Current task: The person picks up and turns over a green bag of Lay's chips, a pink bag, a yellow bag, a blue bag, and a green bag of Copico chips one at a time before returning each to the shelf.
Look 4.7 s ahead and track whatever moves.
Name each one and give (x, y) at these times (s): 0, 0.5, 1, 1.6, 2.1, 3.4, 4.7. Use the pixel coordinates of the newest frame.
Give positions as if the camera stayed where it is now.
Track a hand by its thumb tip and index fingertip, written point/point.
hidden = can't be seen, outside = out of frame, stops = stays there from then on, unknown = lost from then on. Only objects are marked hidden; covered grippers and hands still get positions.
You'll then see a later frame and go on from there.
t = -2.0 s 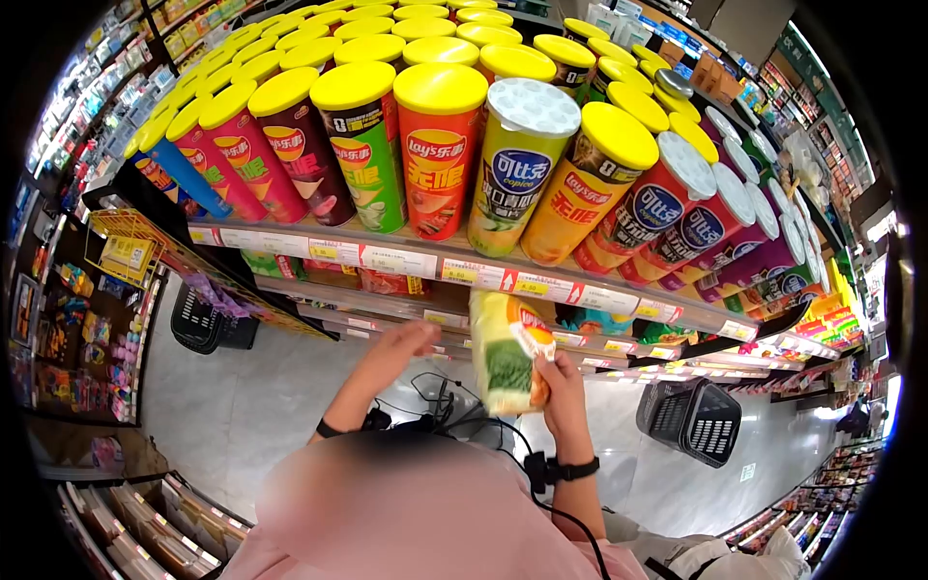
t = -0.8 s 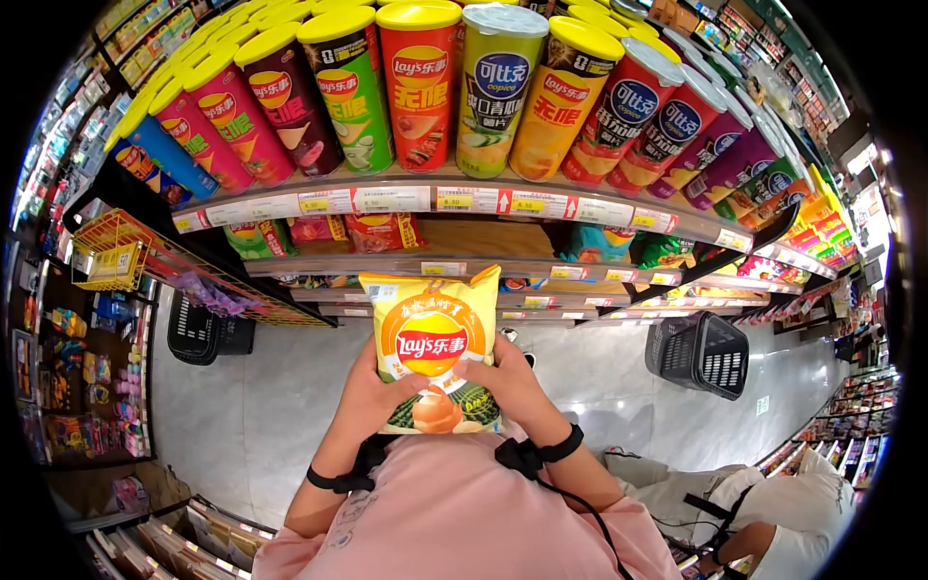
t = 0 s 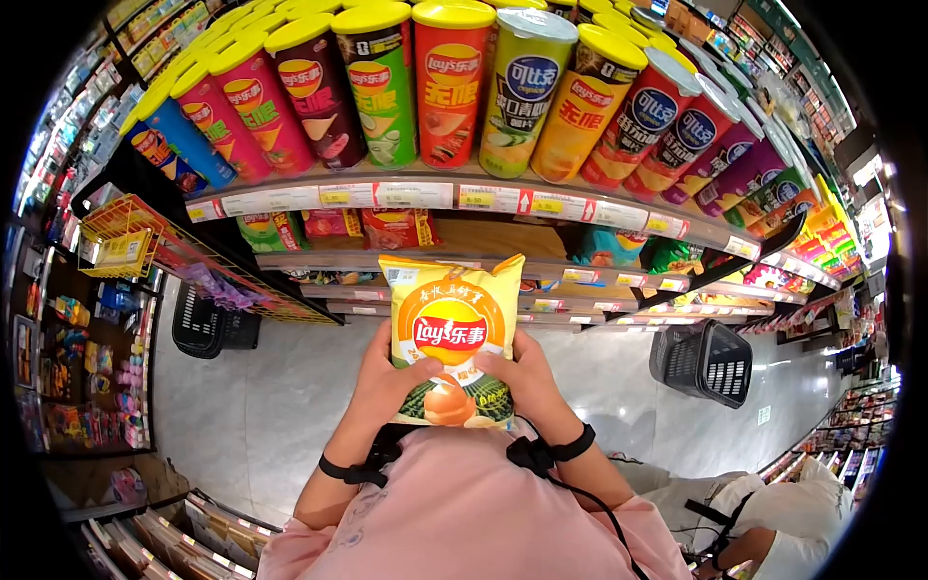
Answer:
yellow Lay's chip bag: (451, 342) (448, 377) (442, 348) (448, 347) (450, 350) stops
left hand: (441, 358)/(420, 315) (452, 400)/(465, 366) (419, 352)/(414, 325) (412, 345)/(421, 326) (399, 337)/(415, 315) outside/(324, 568) (400, 551)/(398, 532)
right hand: (473, 352)/(473, 325) (491, 372)/(453, 338) (470, 354)/(461, 324) (467, 350)/(466, 324) (472, 349)/(468, 324) (476, 347)/(467, 331) (485, 345)/(474, 328)

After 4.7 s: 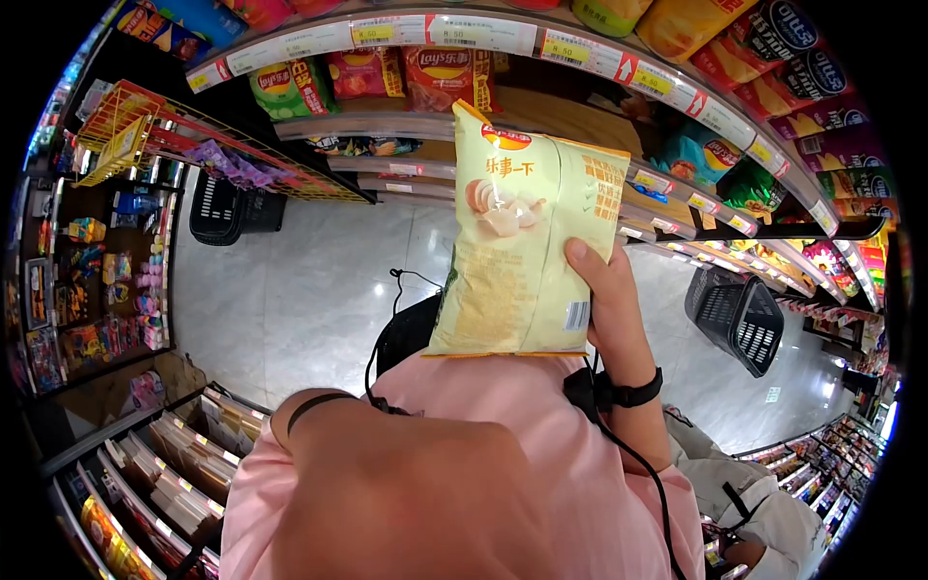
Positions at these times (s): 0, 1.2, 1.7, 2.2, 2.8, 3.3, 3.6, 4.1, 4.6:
yellow Lay's chip bag: (525, 241) (514, 276) (519, 230) (568, 130) hidden hidden hidden hidden hidden
yellow Lay's chip bag: hidden hidden hidden hidden hidden hidden hidden (593, 135) (588, 230)
left hand: outside (473, 249)/(488, 250) (493, 228)/(480, 185) (560, 114)/(548, 106) unknown
right hand: (571, 237)/(553, 212) (567, 266)/(537, 213) (539, 237)/(541, 202) (653, 240)/(639, 228) (710, 233)/(698, 226) (713, 221)/(702, 215) (719, 225)/(707, 218) (693, 214)/(691, 204) (631, 230)/(623, 185)

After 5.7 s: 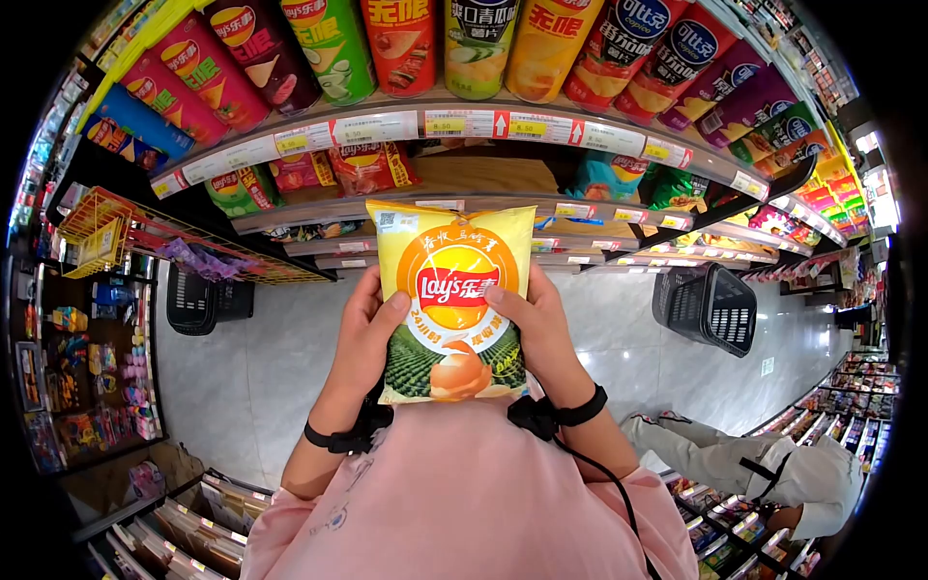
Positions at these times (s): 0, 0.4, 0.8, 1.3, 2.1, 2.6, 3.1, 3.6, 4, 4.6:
yellow Lay's chip bag: (454, 302) (452, 300) (428, 323) (449, 299) (447, 309) (441, 310) (442, 306) (461, 298) (433, 353) (460, 278)
left hand: (405, 289)/(407, 262) (425, 308)/(420, 270) (407, 307)/(443, 310) (371, 281)/(412, 268) (402, 295)/(412, 275) (399, 299)/(410, 279) (392, 297)/(405, 281) (411, 305)/(417, 276) (421, 351)/(434, 326) (440, 291)/(442, 268)
right hand: (488, 288)/(488, 250) (483, 287)/(487, 252) (479, 335)/(444, 288) (463, 310)/(468, 270) (480, 303)/(476, 275) (476, 305)/(470, 278) (471, 303)/(468, 276) (487, 290)/(485, 272) (466, 357)/(434, 316) (515, 282)/(522, 251)

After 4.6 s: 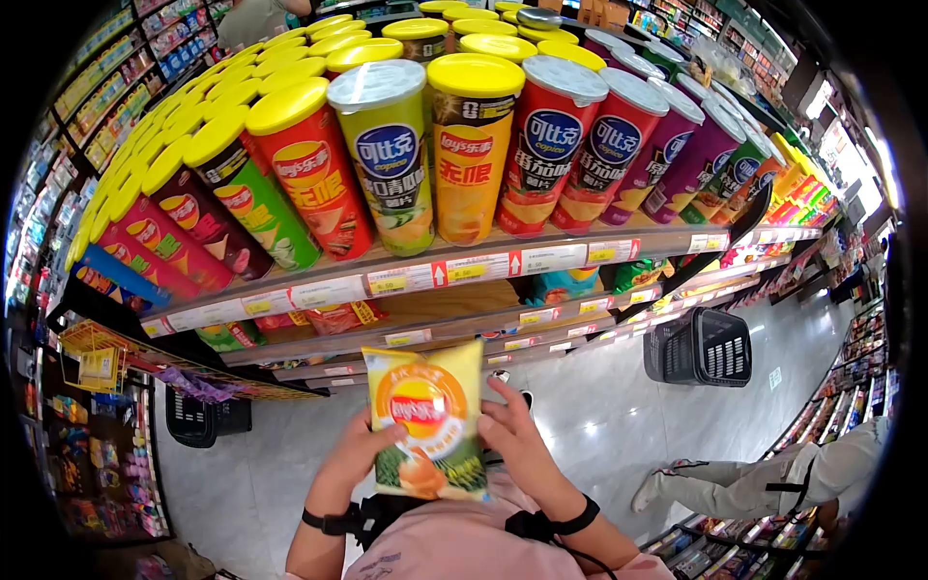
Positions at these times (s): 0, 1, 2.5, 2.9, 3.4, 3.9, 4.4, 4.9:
blue Lay's chip bag: (558, 286) hidden (611, 396) (605, 405) (584, 419) (577, 423) (584, 420) (583, 416)
left hand: (409, 435)/(411, 410) (416, 254)/(403, 241) (580, 423)/(549, 388) (566, 430)/(534, 394) (549, 440)/(520, 405) (541, 443)/(515, 406) (551, 439)/(522, 403) (545, 436)/(517, 403)
right hand: (471, 426)/(478, 390) (616, 331)/(604, 332) (617, 381)/(597, 346) (609, 401)/(583, 380) (594, 412)/(568, 392) (583, 415)/(560, 392) (591, 411)/(567, 389) (591, 407)/(566, 389)

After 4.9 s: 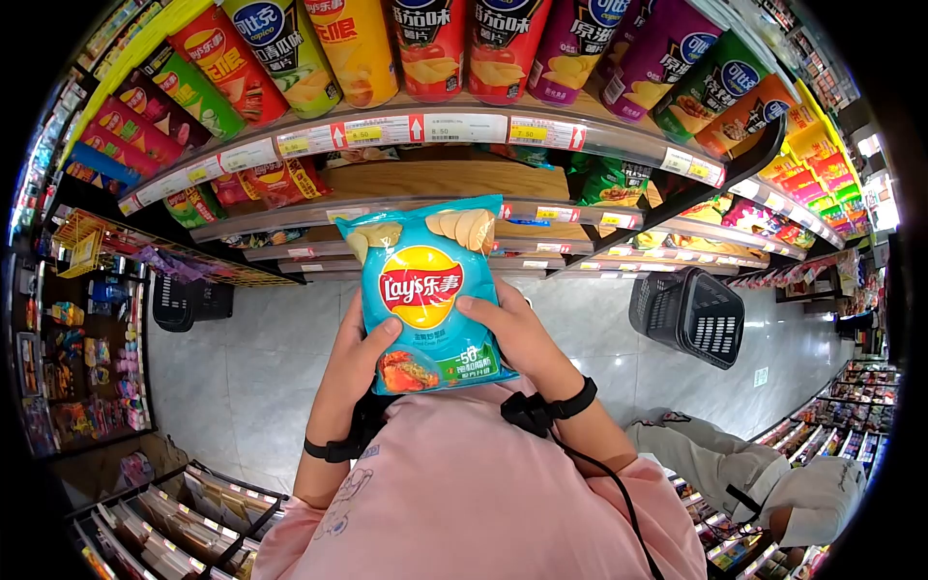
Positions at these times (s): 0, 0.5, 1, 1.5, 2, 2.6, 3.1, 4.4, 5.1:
blue Lay's chip bag: (428, 296) (424, 353) (434, 314) (435, 321) (436, 326) (436, 326) (421, 331) (448, 324) (485, 187)
left hand: (397, 317)/(391, 278) (381, 324)/(400, 305) (344, 300)/(384, 284) (384, 314)/(392, 293) (387, 318)/(396, 297) (393, 328)/(389, 288) (365, 338)/(378, 294) (428, 346)/(412, 299) (471, 173)/(467, 157)
right hand: (460, 296)/(450, 273) (470, 319)/(437, 260) (458, 328)/(450, 290) (465, 323)/(453, 301) unknown

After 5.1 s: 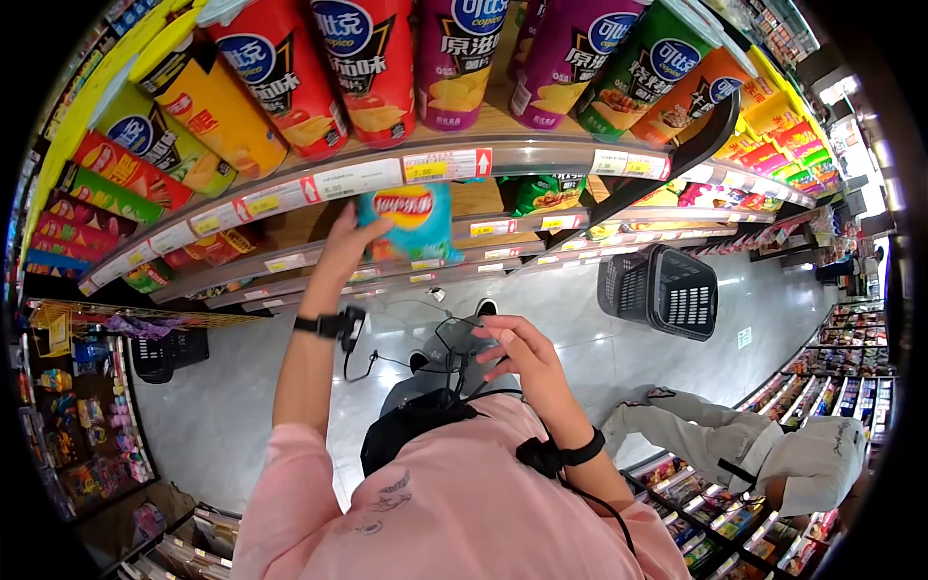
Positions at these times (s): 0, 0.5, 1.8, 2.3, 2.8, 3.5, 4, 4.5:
blue Lay's chip bag: (407, 220) (448, 199) stops
green Copico chip bag: (547, 193) (547, 193) (547, 193) (547, 193) (551, 195) (572, 227) (541, 283) (518, 298)
left hand: (386, 214)/(383, 194) (423, 195)/(423, 186) (396, 242)/(400, 240) (463, 227)/(465, 228) (430, 332)/(416, 352) (441, 271)/(437, 285) (563, 290)/(519, 251) (534, 306)/(497, 269)
right hand: (504, 330)/(487, 319) (541, 286)/(518, 283) (371, 432)/(370, 412) (455, 405)/(444, 384) (586, 195)/(598, 177) (611, 203)/(592, 199) (615, 281)/(607, 210) (582, 292)/(554, 246)

